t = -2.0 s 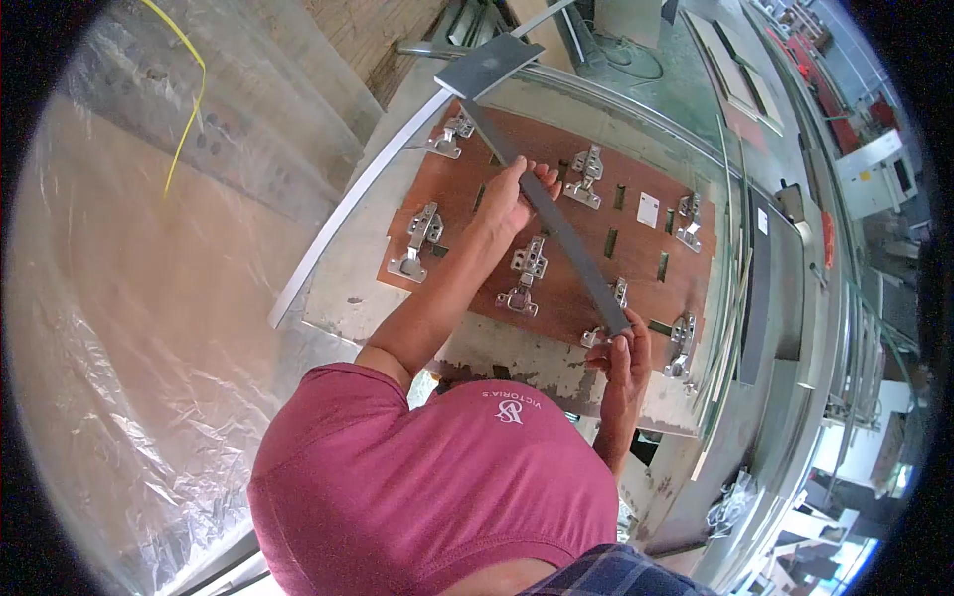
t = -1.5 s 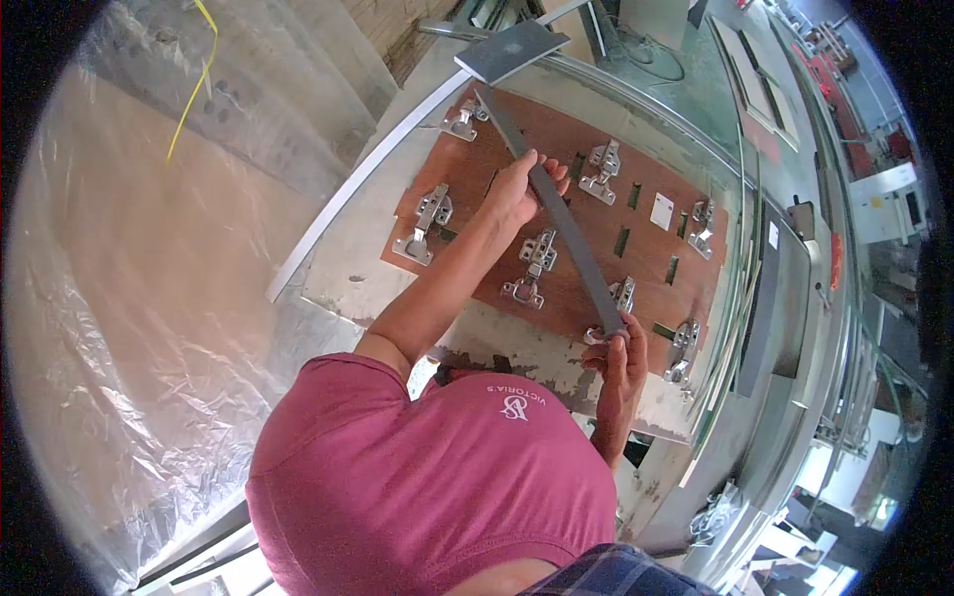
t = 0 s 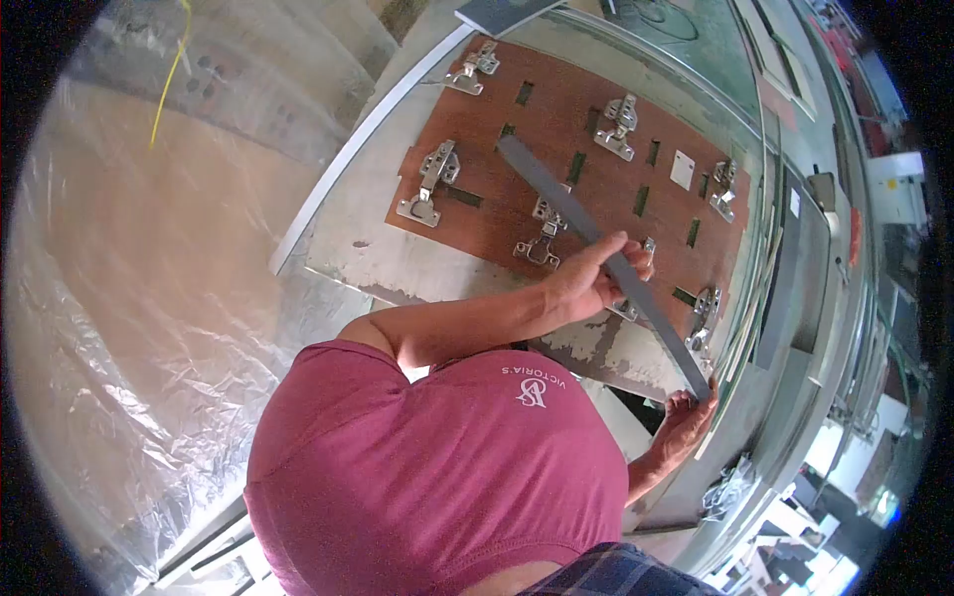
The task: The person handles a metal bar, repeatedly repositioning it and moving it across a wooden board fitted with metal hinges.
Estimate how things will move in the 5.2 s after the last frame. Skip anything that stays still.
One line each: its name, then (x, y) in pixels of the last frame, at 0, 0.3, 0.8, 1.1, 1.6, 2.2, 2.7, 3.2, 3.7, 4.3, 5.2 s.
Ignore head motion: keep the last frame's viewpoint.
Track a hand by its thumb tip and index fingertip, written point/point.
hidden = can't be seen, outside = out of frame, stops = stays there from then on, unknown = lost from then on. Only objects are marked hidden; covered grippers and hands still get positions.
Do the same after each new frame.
long dark grey metal bar: (613, 259) (637, 303) (645, 321) (668, 361) (672, 403) (695, 433) (733, 382) (737, 318) (722, 292) (682, 255) (590, 177)
left hand: (619, 234)/(634, 248) (645, 280)/(652, 292) (652, 291)/(660, 304) (689, 345)/(690, 358) (692, 383)/(689, 393) (722, 414)/(712, 423) (760, 336)/(754, 354) (754, 256)/(757, 275) (743, 227)/(743, 241) (687, 186)/(692, 201) (561, 103)/(574, 110)
right hand: (717, 399)/(713, 377) (716, 440)/(712, 418) (704, 450)/(700, 431) (688, 496)/(687, 479) (666, 524)/(668, 509) (644, 547)/(649, 533) (676, 500)/(683, 485) (694, 446)/(701, 428) (692, 436)/(696, 417) (691, 408)/(694, 387) (665, 323)/(671, 293)

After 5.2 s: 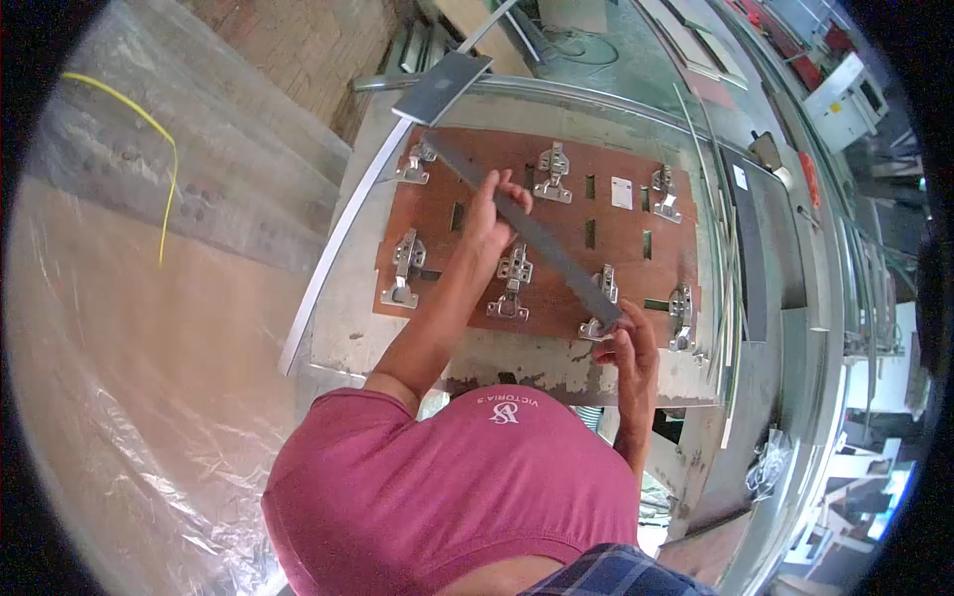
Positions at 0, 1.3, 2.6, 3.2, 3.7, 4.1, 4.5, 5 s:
long dark grey metal bar: (529, 229) (578, 316) (671, 413) (710, 409) (700, 301) (648, 260) (611, 245) (517, 219)
left hand: (493, 172)/(506, 174) (568, 298)/(589, 301) (684, 396)/(680, 411) (724, 377)/(721, 394) (701, 250)/(706, 265) (643, 214)/(650, 226) (600, 202)/(610, 213) (485, 175)/(497, 181)
right hand: (623, 330)/(624, 304) (702, 396)/(700, 366) (695, 514)/(693, 496) (690, 529)/(698, 508) (711, 420)/(708, 400) (698, 396)/(692, 372) (686, 373)/(682, 347) (610, 312)/(607, 294)

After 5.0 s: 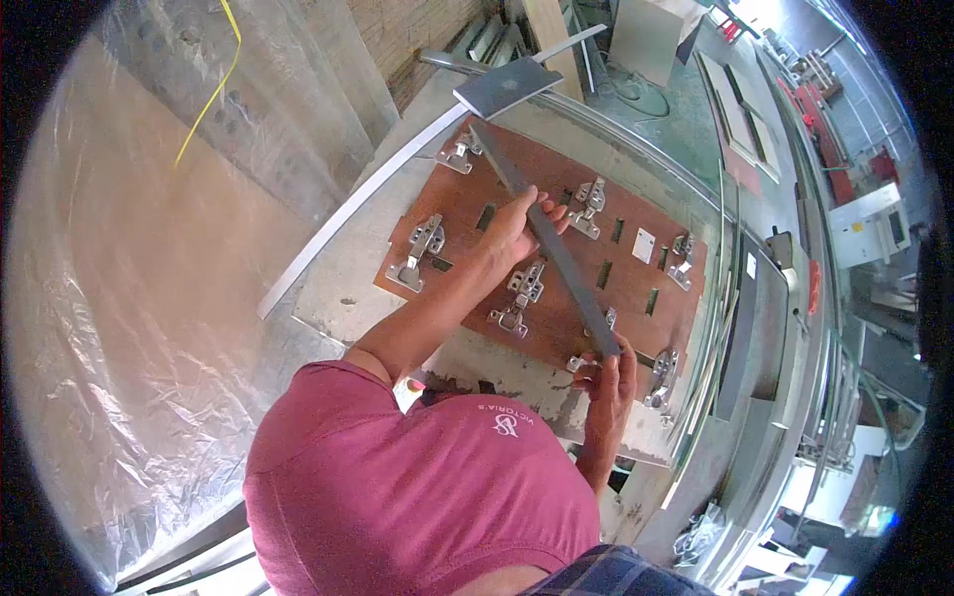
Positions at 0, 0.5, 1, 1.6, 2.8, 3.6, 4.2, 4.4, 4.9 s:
long dark grey metal bar: (552, 240) (565, 269) (547, 305) (611, 379) (644, 463) (676, 459) (693, 383) (694, 382) (678, 355)
left hand: (531, 188)/(541, 197) (552, 243)/(565, 250) (535, 290)/(547, 292) (616, 377)/(623, 382) (660, 452)/(652, 468) (691, 434)/(687, 446) (706, 340)/(703, 352) (708, 341)/(704, 355) (684, 310)/(688, 324)
right hand: (615, 355)/(614, 337) (665, 387)/(666, 366) (671, 392)/(670, 372) (691, 475)/(684, 454) (646, 569)/(649, 550) (639, 570)/(648, 549) (667, 492)/(674, 469) (666, 492)/(673, 472) (666, 480)/(671, 455)

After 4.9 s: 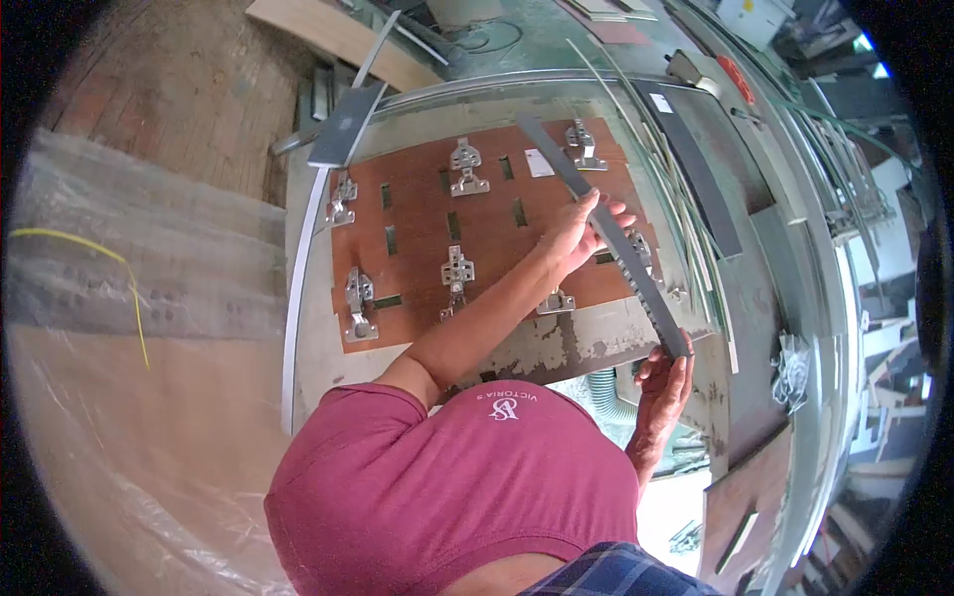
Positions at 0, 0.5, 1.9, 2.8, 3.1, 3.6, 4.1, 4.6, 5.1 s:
long dark grey metal bar: (614, 235) (559, 231) (452, 251) (530, 268) (582, 293) (618, 335) (659, 370) (679, 351) (641, 231)
left hand: (593, 192)/(608, 201) (532, 193)/(547, 198) (424, 246)/(443, 238) (514, 263)/(531, 261) (564, 286)/(583, 289) (609, 322)/(626, 336) (664, 357)/(668, 368) (680, 326)/(683, 339) (631, 191)/(641, 207)
right hand: (686, 358)/(680, 329) (657, 330)/(646, 303) (610, 267)/(597, 251) (688, 305)/(672, 289) (725, 349)/(710, 327) (722, 440)/(719, 417) (694, 508)/(698, 486) (700, 487)/(683, 480) (683, 361)/(680, 346)

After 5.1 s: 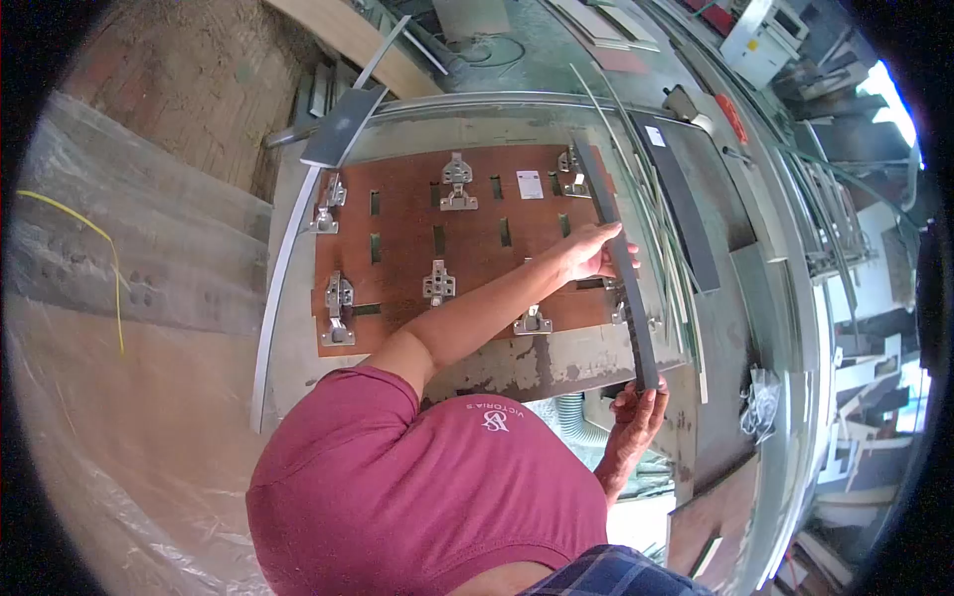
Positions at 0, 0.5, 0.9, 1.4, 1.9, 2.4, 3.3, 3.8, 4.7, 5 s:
long dark grey metal bar: (625, 262) (561, 243) (530, 241) (425, 232) (445, 270) (480, 293) (566, 347) (599, 355) (643, 378) (676, 389)
left hand: (618, 223)/(626, 238) (545, 210)/(554, 218) (510, 212)/(524, 218) (389, 207)/(406, 205) (421, 261)/(435, 257) (450, 285)/(465, 277) (519, 316)/(540, 319) (565, 318)/(580, 329) (622, 333)/(623, 351) (677, 337)/(671, 348)
right hand: (655, 390)/(653, 375) (641, 360)/(640, 341) (627, 343)/(622, 327) (542, 297)/(537, 276) (595, 296)/(589, 281) (627, 335)/(623, 309) (667, 402)/(654, 382) (687, 430)/(678, 406) (696, 464)/(691, 443) (696, 488)/(693, 467)

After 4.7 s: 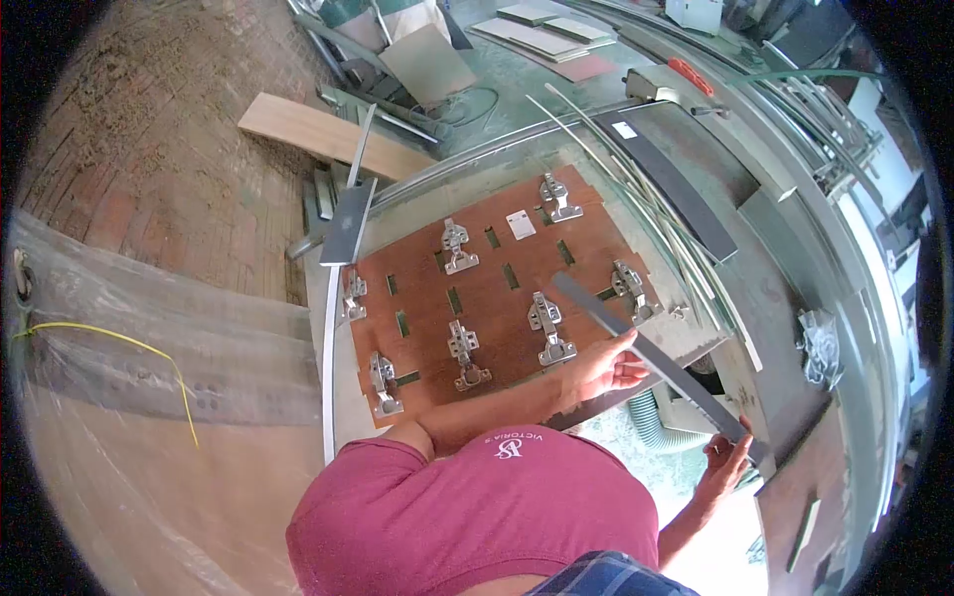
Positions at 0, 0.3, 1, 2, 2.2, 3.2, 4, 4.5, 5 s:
long dark grey metal bar: (669, 368) (708, 368) (706, 359) (582, 277) (534, 288) (443, 315) (468, 346) (550, 331) (616, 345)
left hand: (632, 332)/(643, 349) (688, 316)/(690, 329) (679, 304)/(690, 317) (539, 226)/(550, 230) (484, 248)/(498, 248) (386, 290)/(397, 286) (422, 350)/(435, 341) (511, 332)/(527, 328) (575, 333)/(590, 334)
right hand: (751, 437)/(742, 417) (759, 462)/(754, 441) (751, 452)/(748, 430) (675, 360)/(662, 336) (636, 354)/(621, 333) (525, 347)/(517, 331) (606, 308)/(591, 300) (705, 321)/(683, 313) (761, 382)/(743, 364)

